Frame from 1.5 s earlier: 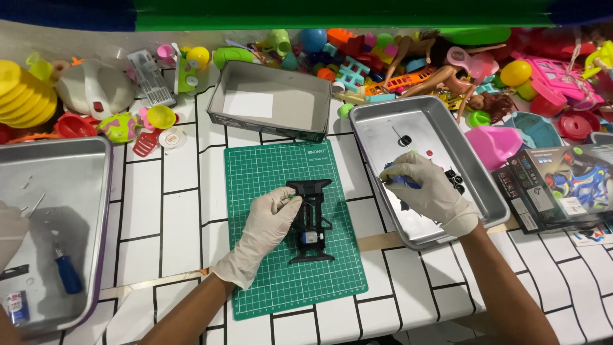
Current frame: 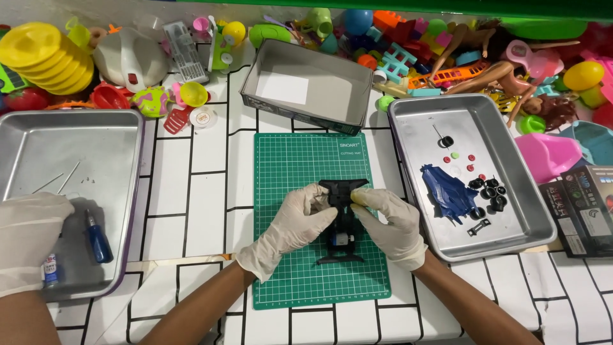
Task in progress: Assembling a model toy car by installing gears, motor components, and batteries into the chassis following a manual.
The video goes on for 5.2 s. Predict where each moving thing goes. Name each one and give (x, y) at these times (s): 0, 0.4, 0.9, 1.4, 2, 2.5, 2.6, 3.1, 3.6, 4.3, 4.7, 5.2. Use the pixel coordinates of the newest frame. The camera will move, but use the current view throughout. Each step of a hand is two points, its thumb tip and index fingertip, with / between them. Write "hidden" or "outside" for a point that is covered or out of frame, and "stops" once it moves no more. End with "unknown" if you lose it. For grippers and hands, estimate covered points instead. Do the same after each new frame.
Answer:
black toy car chassis: (341, 221) (337, 221) (344, 228) (347, 231) (368, 242) (364, 236) (358, 227) (334, 218) (332, 218) (329, 217) (327, 205) (342, 227)
blue car body shell: (450, 193) (450, 193) (450, 193) (450, 193) (450, 193) (450, 193) (450, 193) (450, 193) (450, 193) (452, 194) (452, 195) (432, 177)
left hand: (342, 207)/(340, 198) (330, 196)/(329, 195) (340, 203)/(337, 201) (342, 208)/(340, 205) (359, 248)/(357, 225) (356, 239)/(358, 221) (352, 231)/(355, 216) (329, 202)/(326, 193) (326, 202)/(327, 190) (321, 199)/(314, 183) (316, 193)/(314, 184) (321, 201)/(323, 184)
right hand: (351, 204)/(354, 195) (368, 201)/(373, 194) (360, 205)/(362, 202) (360, 209)/(362, 204) (375, 240)/(376, 227) (369, 236)/(373, 230) (367, 227)/(364, 217) (395, 188)/(409, 153) (492, 217)/(495, 211) (475, 219)/(472, 223) (476, 223)/(482, 213) (478, 207)/(475, 194)

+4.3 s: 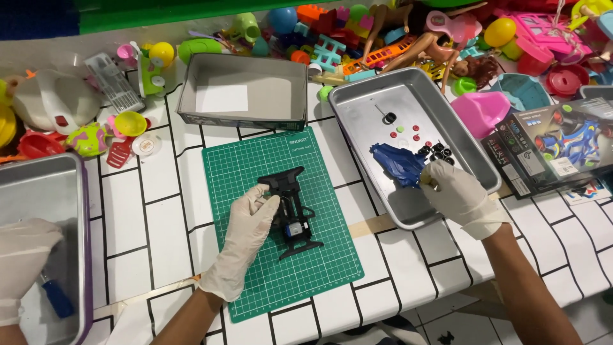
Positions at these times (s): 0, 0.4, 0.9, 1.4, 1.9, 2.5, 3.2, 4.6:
black toy car chassis: (290, 214) (284, 202) (302, 219) (309, 228) (309, 227) (308, 225) (306, 217) (306, 217)
blue car body shell: (399, 165) (399, 166) (375, 153) stops
small black plastic clip: (422, 188) (422, 188) (422, 188) (422, 188) (419, 177) (419, 175) (419, 164) (399, 187)
left hand: (277, 198)/(270, 184) (270, 193)/(266, 184) (275, 199)/(274, 183) (294, 219)/(277, 198) (297, 215)/(276, 195) (295, 238)/(279, 192) (296, 237)/(275, 182) (299, 254)/(282, 181)
right hand: (428, 183)/(426, 188) (427, 187)/(432, 176) (426, 172)/(421, 160) (406, 184)/(409, 141) (409, 180)/(404, 166) (414, 186)/(410, 166) (420, 186)/(414, 179) (388, 197)/(393, 178)

